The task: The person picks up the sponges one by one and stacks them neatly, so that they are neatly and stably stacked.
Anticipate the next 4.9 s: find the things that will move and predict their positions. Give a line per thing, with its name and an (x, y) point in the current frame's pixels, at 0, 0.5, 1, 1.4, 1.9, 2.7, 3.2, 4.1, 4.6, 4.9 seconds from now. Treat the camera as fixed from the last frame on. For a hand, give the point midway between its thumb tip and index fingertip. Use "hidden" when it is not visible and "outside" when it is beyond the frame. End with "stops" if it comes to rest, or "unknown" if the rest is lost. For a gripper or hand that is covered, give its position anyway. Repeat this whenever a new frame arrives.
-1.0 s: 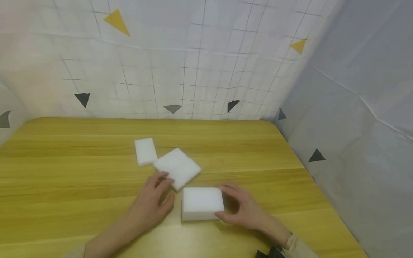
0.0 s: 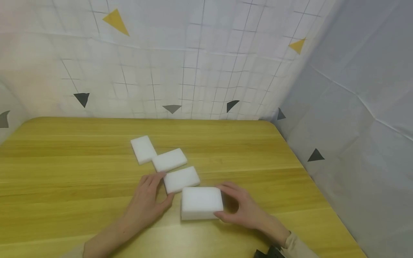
white rectangular sponge: (181, 179) (183, 179) (184, 176) (185, 172) (188, 175) (197, 188) (201, 192) (202, 198) stops
left hand: (174, 184) (175, 185) (175, 183) (174, 181) (177, 184) (184, 196) (187, 199) (191, 200) stops

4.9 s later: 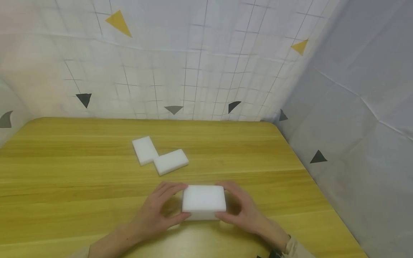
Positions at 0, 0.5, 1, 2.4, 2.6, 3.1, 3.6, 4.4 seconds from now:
left hand: (193, 201) (192, 199) (192, 199) (175, 181) (169, 175) (165, 169) (164, 169) (165, 175)

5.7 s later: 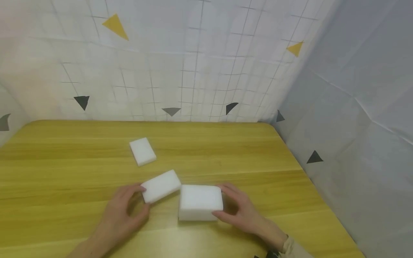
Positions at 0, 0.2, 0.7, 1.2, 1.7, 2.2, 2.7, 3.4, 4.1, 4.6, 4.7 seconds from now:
white rectangular sponge: (161, 186) (159, 183) (161, 182) (165, 182) (180, 189) (187, 190) (194, 191) (199, 191) (202, 193) stops
left hand: (152, 200) (148, 197) (148, 194) (151, 195) (167, 202) (173, 203) (178, 203) (183, 199) stops

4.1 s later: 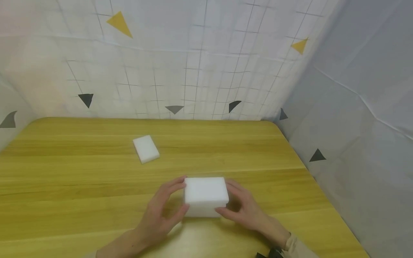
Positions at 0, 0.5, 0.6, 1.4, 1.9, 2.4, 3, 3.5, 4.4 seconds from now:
white rectangular sponge: (146, 148) (146, 148) (146, 148) (146, 148) (146, 148) (146, 148) (146, 147) (155, 150) (164, 160)
left hand: (190, 197) (189, 197) (189, 197) (190, 198) (188, 196) (168, 172) (154, 162) (157, 164) (159, 171)

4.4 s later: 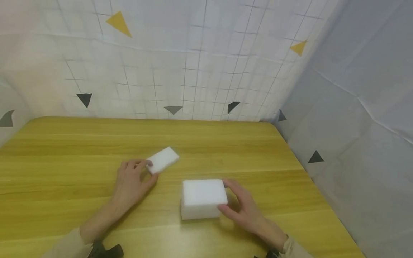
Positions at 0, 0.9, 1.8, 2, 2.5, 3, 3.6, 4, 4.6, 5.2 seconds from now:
white rectangular sponge: (163, 161) (164, 183) (164, 180) (164, 179) (163, 178) (172, 183) (183, 188) (189, 187) (193, 186) (202, 187)
left hand: (158, 172) (157, 195) (154, 194) (153, 194) (152, 192) (158, 196) (169, 197) (175, 196) (178, 191) (187, 192)

